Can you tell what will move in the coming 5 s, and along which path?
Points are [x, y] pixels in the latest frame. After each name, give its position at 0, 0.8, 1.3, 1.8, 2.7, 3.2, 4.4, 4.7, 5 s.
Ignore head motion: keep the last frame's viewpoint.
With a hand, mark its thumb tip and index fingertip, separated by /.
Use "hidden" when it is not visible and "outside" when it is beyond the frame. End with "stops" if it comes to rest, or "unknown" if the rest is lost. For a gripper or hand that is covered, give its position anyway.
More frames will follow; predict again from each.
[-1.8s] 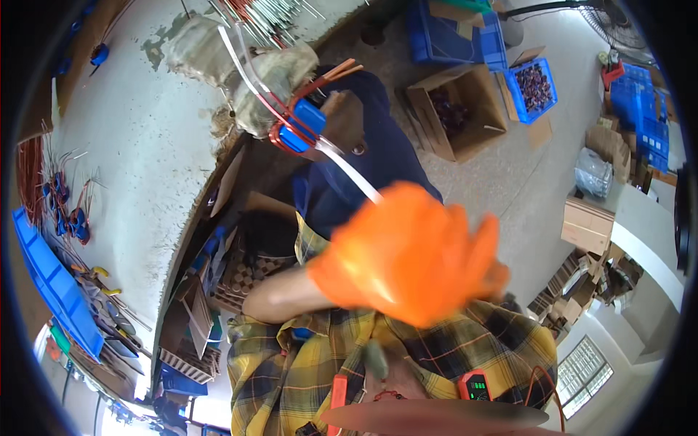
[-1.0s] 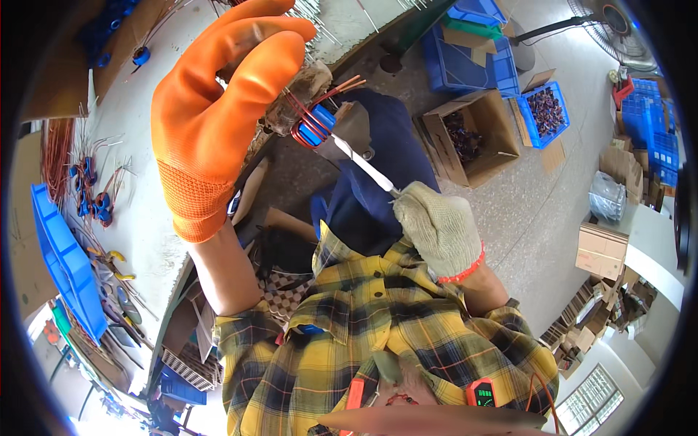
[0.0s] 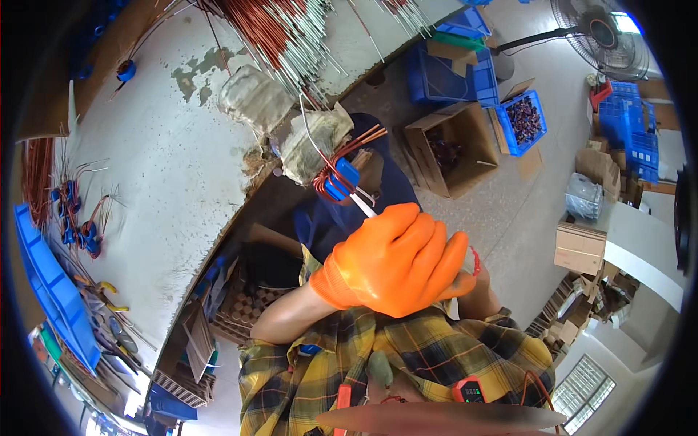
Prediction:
white hook tool: [364, 207] [352, 188] [354, 201] [342, 209] [455, 133] [506, 151] [353, 131] [361, 136] [379, 123]
blue ring coil with copper wire: [338, 180] [338, 180] [338, 180] [283, 153] hidden hidden hidden hidden hidden
left hand: [458, 265]/[446, 235] [296, 88]/[298, 74] [457, 295]/[436, 252] [303, 198]/[293, 152] [127, 50]/[114, 34] [115, 121]/[116, 105] [307, 201]/[269, 174] [300, 193]/[264, 167] [314, 197]/[271, 167]
right hand: [390, 252]/[382, 251] [369, 227]/[371, 226] [461, 258]/[454, 290] [387, 212]/[384, 216] [447, 153]/[450, 155] [480, 163]/[472, 163] [341, 190]/[330, 186] [346, 201]/[330, 206] [363, 189]/[342, 171]

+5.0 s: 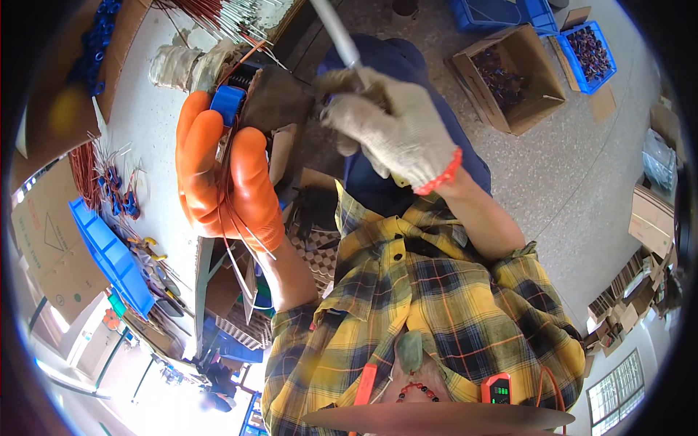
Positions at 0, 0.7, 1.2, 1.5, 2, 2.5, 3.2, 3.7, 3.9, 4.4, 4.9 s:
white hook tool: [340, 38] [326, 96] [348, 32] [353, 29] [358, 34] [370, 107] [311, 88] [362, 123] [389, 129] [407, 86] [369, 95]
left hand: [253, 131]/[202, 115] [248, 161]/[201, 130] [249, 154]/[224, 155] [225, 151]/[157, 139] [181, 81]/[171, 63] [184, 126]/[162, 116] [172, 60]/[183, 33] [170, 160]/[126, 104] [197, 115]/[165, 95] [109, 184]/[161, 46] [161, 119]/[154, 95]
right hand: [325, 113]/[321, 99] [295, 164]/[321, 155] [337, 95]/[339, 88] [340, 91]/[342, 86] [341, 92]/[342, 88] [405, 142]/[410, 137] [355, 136]/[374, 127] [387, 181]/[396, 167] [411, 214]/[418, 203] [439, 146]/[445, 145] [415, 149]/[417, 137]

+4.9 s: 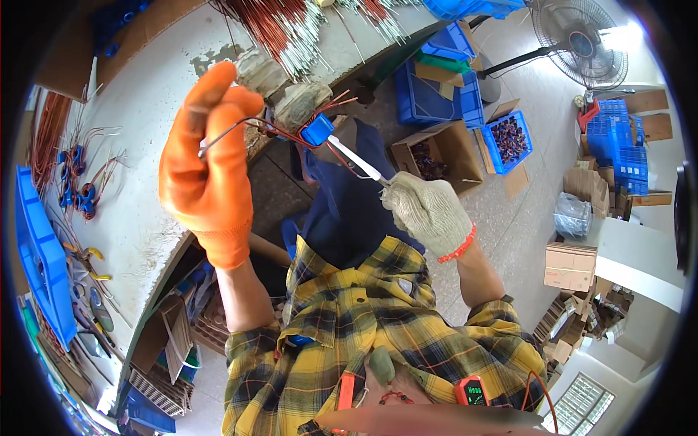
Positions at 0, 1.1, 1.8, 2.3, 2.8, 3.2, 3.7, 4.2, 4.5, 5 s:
white hook tool: [359, 162] [350, 169] [439, 170] [228, 70] [345, 164] [326, 156] [321, 180] [325, 168] [322, 157] [372, 199]
left hand: [227, 109]/[225, 84] [273, 91]/[265, 67] [290, 157]/[309, 109] [307, 159]/[279, 93] [309, 69]/[312, 52] [300, 67]/[303, 65] [428, 261]/[422, 222] [301, 72]/[292, 39] [284, 71]/[276, 41] [452, 250]/[455, 230]
right hand: [390, 207]/[388, 199] [386, 203]/[394, 199] [421, 204]/[425, 202] [299, 128]/[317, 108] [375, 194]/[380, 193] [348, 200]/[345, 170] [347, 239]/[339, 238] [352, 202]/[352, 205] [347, 204]/[331, 196] [387, 257]/[378, 261]

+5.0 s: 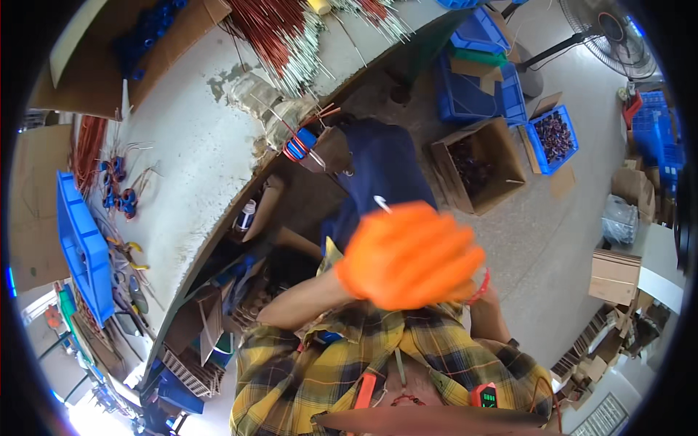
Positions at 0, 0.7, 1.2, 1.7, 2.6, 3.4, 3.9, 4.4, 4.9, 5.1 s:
white hook tool: [383, 205] [335, 176] [372, 147] [411, 118] [436, 83] [309, 205] [281, 209] [387, 153] [383, 84] [408, 95]
blue ring coil with copper wire: hidden hidden hidden hidden hidden [152, 175] [126, 207] [312, 200] [315, 172] [292, 141]
left hand: [457, 262]/[460, 241] [317, 161]/[303, 118] [400, 225]/[395, 197] [308, 160]/[283, 112] [147, 182]/[126, 174] [149, 185]/[133, 166] [140, 204]/[113, 194] [313, 230]/[308, 225] [302, 207]/[284, 158] [277, 163]/[251, 130]
right hand: [401, 263]/[395, 266] [364, 187]/[344, 206] [384, 239]/[389, 258] [373, 186]/[384, 178] [404, 127]/[403, 135] [316, 236]/[323, 232] [293, 239]/[299, 228] [316, 197]/[324, 185] [330, 155]/[335, 135] [367, 137]/[358, 137]

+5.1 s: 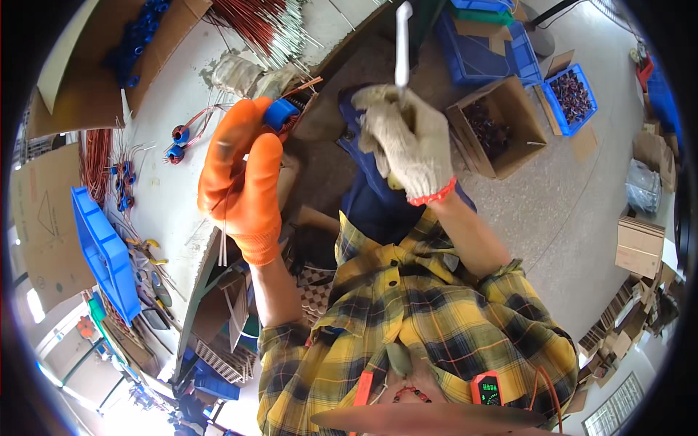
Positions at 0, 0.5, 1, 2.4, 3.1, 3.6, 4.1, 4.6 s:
white hook tool: [402, 52] [370, 115] [352, 87] [336, 114] [429, 172] [385, 131] [331, 125] [370, 133]
left hand: [269, 139]/[239, 110] [282, 146]/[249, 110] [289, 158]/[240, 126] [250, 58]/[264, 37] [276, 154]/[240, 138] [262, 174]/[224, 153] [248, 69]/[249, 45] [240, 91]/[237, 71]
right hand: [363, 101]/[356, 103] [334, 169]/[328, 170] [337, 142]/[345, 131] [367, 153]/[395, 149] [451, 211]/[450, 205] [418, 178]/[416, 168] [364, 173]/[373, 168] [408, 169]/[424, 166]

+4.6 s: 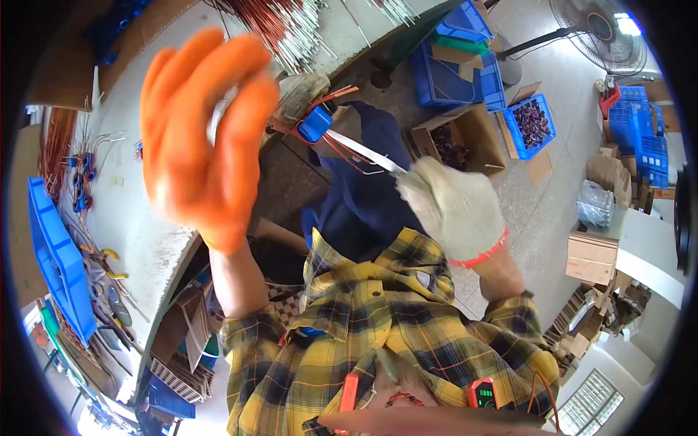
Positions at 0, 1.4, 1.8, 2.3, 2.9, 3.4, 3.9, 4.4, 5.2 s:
white hook tool: [365, 153] [377, 165] [339, 148] [336, 154] [358, 190] [332, 149] [344, 157] [382, 182] [338, 165]
left hand: [264, 88]/[271, 63] [303, 90]/[299, 50] [288, 65]/[291, 44] [282, 69]/[287, 50] [297, 67]/[280, 23] [271, 55]/[268, 38] [427, 240]/[410, 193] [332, 55]/[338, 32] [430, 247]/[423, 213]
right hand: [401, 191]/[414, 189] [403, 198]/[399, 213] [365, 183]/[382, 179] [363, 194]/[362, 173] [393, 230]/[391, 241] [362, 193]/[347, 184] [391, 229]/[387, 243] [393, 217]/[396, 236] [361, 205]/[353, 233]

